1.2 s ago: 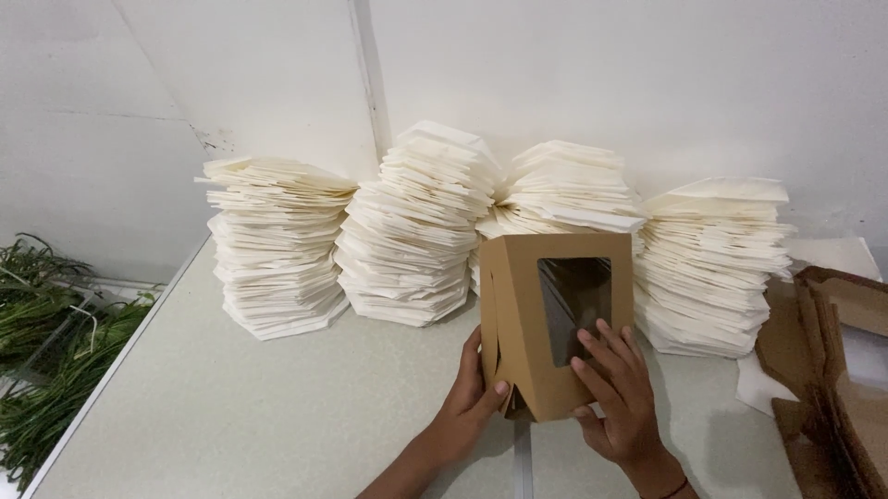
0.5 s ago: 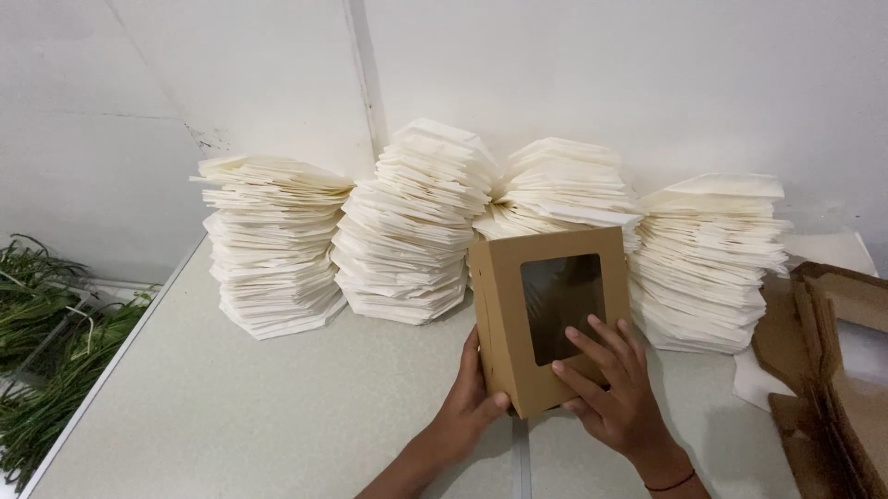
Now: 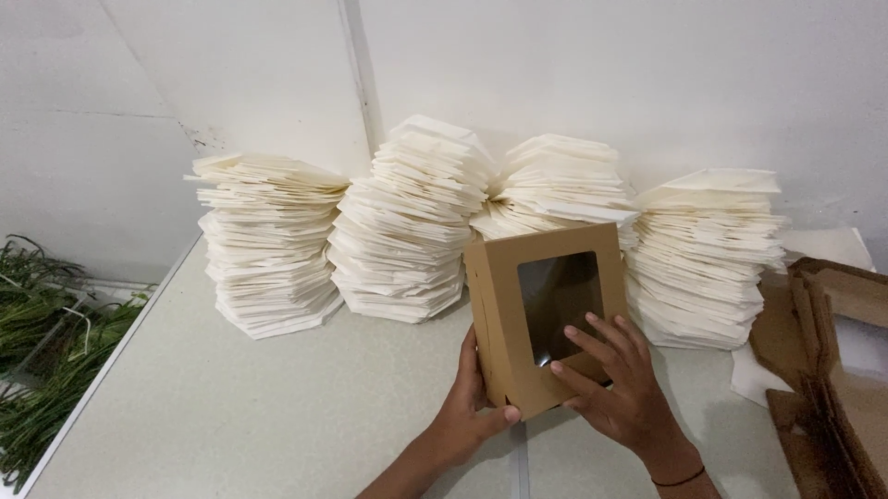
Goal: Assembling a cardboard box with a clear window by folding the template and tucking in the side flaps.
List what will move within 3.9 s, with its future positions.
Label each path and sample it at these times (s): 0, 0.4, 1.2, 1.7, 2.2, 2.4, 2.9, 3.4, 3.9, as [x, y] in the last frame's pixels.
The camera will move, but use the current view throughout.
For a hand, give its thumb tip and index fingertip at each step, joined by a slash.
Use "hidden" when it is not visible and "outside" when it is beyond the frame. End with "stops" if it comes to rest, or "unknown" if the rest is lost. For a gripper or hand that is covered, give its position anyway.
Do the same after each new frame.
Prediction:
brown cardboard box with clear window: [549, 319] [546, 316] [537, 306] [529, 323] [526, 307] [512, 319] [543, 372] [537, 364] [537, 389]
left hand: [520, 408]/[487, 315] [519, 408]/[478, 314] [483, 387]/[457, 310] [457, 357]/[446, 303] [468, 381]/[445, 306] [438, 381]/[436, 302] [418, 347]/[458, 303] [414, 329]/[432, 297] [490, 432]/[475, 357]
right hand: [563, 400]/[554, 366] [552, 392]/[537, 381] [602, 352]/[595, 324] [561, 448]/[625, 339] [585, 404]/[612, 341] [575, 434]/[605, 347] [599, 401]/[676, 333] [600, 389]/[651, 353] [590, 404]/[625, 337]

